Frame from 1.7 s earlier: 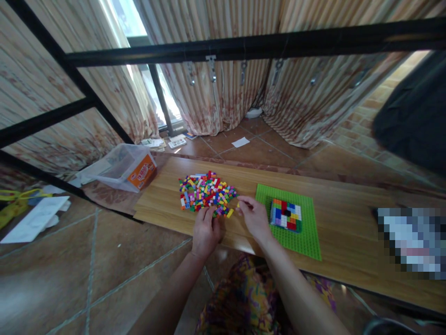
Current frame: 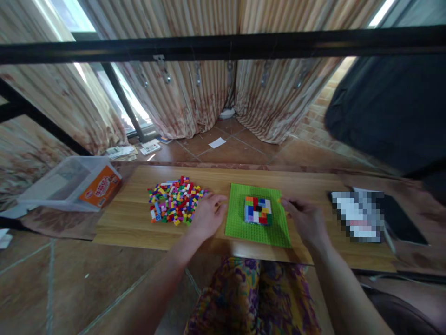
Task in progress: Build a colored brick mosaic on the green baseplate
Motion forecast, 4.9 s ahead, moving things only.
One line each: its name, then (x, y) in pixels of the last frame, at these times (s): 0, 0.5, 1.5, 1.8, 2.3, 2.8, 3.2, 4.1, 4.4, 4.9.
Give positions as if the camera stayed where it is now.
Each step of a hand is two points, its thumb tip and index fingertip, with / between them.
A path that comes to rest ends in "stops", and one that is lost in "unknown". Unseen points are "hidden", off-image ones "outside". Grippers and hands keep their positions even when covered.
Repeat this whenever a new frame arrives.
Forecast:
yellow brick: (281, 199) (275, 203) (264, 210) stops
yellow brick: (205, 218) (205, 218) (205, 218) (205, 218) (205, 218) (205, 218) (206, 219) (269, 221) (265, 209) (261, 204)
left hand: (222, 205)/(227, 202) (250, 207)/(255, 203) (254, 210)/(258, 209) (254, 211)/(258, 210) (220, 230)/(226, 224) (191, 240)/(197, 233) (187, 237)/(193, 229) (193, 233)/(197, 228) (221, 228)/(224, 219) (247, 215)/(257, 203)
right hand: (278, 202)/(278, 202) (260, 202)/(256, 205) (261, 203)/(258, 205) (260, 204)/(259, 206) (273, 209)/(267, 209) (222, 235)/(217, 234) (206, 221)/(202, 216) (267, 225)/(266, 219) (269, 213)/(267, 209) (261, 213)/(262, 208)

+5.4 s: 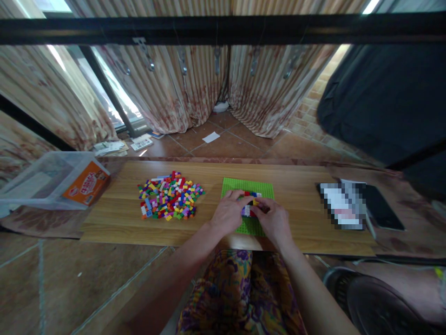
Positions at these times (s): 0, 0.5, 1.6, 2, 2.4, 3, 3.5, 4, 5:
yellow brick: hidden hidden hidden hidden hidden hidden (232, 206) (246, 206) (249, 206)
left hand: (239, 210)/(254, 199) (247, 208)/(254, 205) (210, 217)/(218, 207) (201, 214)/(208, 204) (172, 227)/(177, 219) (174, 211)/(180, 210) (229, 209)/(233, 209) (246, 207)/(249, 206) (247, 207)/(248, 207)
right hand: (253, 205)/(254, 200) (252, 204)/(254, 205) (255, 201)/(255, 196) (259, 201)/(257, 197) (285, 202)/(282, 203) (285, 206)/(283, 207) stops

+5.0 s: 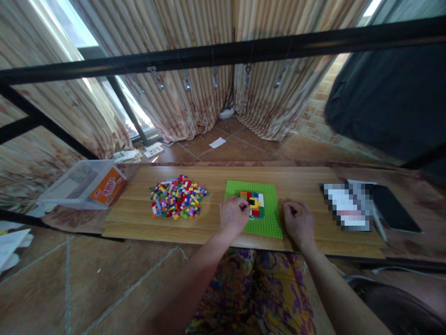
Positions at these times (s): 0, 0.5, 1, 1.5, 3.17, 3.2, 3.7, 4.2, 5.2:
yellow brick: hidden hidden hidden hidden hidden hidden hidden (195, 212) (184, 230)
left hand: (248, 207)/(250, 207) (251, 204)/(250, 206) (250, 203)/(251, 205) (243, 202)/(245, 209) (174, 199)/(181, 191) (174, 199)/(181, 191) (180, 198)/(183, 195) (199, 218)/(198, 208) (191, 237)/(187, 225)
right hand: (286, 204)/(283, 207) (286, 204)/(282, 206) (285, 205)/(281, 207) (285, 206)/(281, 206) (284, 208)/(283, 210) (285, 208)/(283, 210) (284, 208)/(283, 210) (251, 207)/(252, 202) (204, 209)/(203, 214)

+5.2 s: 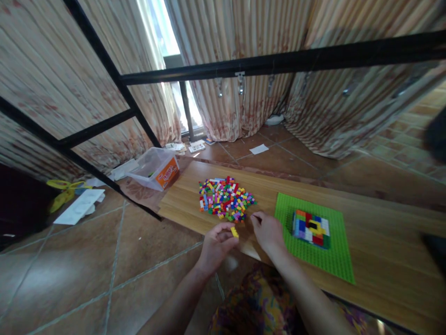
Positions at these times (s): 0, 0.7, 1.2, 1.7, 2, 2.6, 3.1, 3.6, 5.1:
yellow brick: (234, 232) (292, 222) (308, 227) (307, 221) stops
left hand: (241, 241)/(235, 227) (294, 228)/(300, 220) (316, 234)/(311, 218) (302, 228)/(302, 211) (307, 230)/(311, 214) (307, 231)/(309, 212) (307, 234)/(310, 213) (251, 241)/(254, 227) (226, 202)/(226, 201)
right hand: (253, 216)/(249, 220) (322, 242)/(313, 237) (310, 232)/(304, 220) (311, 227)/(307, 207) (313, 229)/(312, 207) (312, 223)/(309, 217) (311, 224)/(306, 218) (331, 264)/(325, 250) (278, 295)/(269, 289)

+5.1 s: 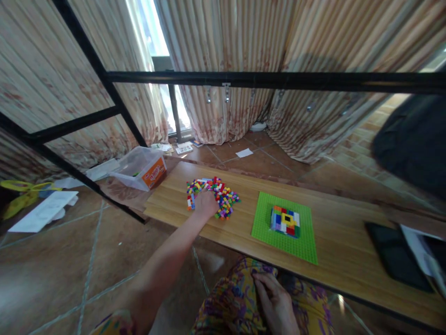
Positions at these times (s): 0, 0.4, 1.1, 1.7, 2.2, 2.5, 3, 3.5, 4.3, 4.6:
red brick: hidden hidden (295, 209) (289, 210) (289, 210) (288, 210) (288, 210) (289, 211) (285, 212) (285, 212)
left hand: (213, 201)/(212, 200) (215, 199)/(213, 199) (289, 209)/(294, 213) (281, 208)/(288, 211) (281, 208)/(286, 211) (281, 208)/(286, 211) (280, 208)/(284, 211) (280, 209)/(283, 210) (212, 187)/(216, 184) (219, 190)/(226, 183)
right hand: (258, 282)/(251, 278) (258, 280)/(251, 278) (302, 213)/(294, 209) (296, 212)/(288, 212) (294, 212)/(290, 214) (294, 212)/(291, 214) (293, 213)/(291, 215) (295, 211)/(292, 215) (313, 228)/(311, 228) (315, 228)/(312, 229)

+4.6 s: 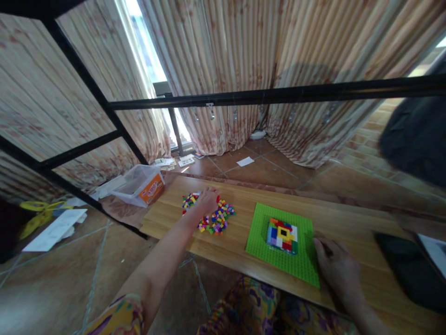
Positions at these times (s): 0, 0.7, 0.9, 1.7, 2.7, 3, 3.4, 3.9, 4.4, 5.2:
red brick: hidden (211, 196) (208, 195) (218, 230) (220, 230) (219, 232) (222, 229) (222, 227) (211, 210) (211, 214)
small white brick: hidden hidden (211, 197) (223, 232) (225, 234) (224, 236) (225, 233) hidden hidden hidden
left hand: (214, 203)/(221, 195) (213, 200)/(214, 199) (210, 201)/(207, 199) (225, 234)/(224, 235) (226, 232)/(225, 236) (227, 233)/(226, 238) (227, 231)/(226, 237) (224, 227)/(222, 235) (213, 212)/(211, 218) (213, 212)/(213, 217)
right hand: (316, 242)/(314, 242) (317, 243)/(315, 243) (327, 240)/(324, 242) (226, 230)/(227, 235) (225, 225)/(224, 234) (223, 227)/(227, 236) (223, 225)/(225, 234) (224, 224)/(226, 232) (218, 211)/(215, 213) (214, 214)/(212, 221)

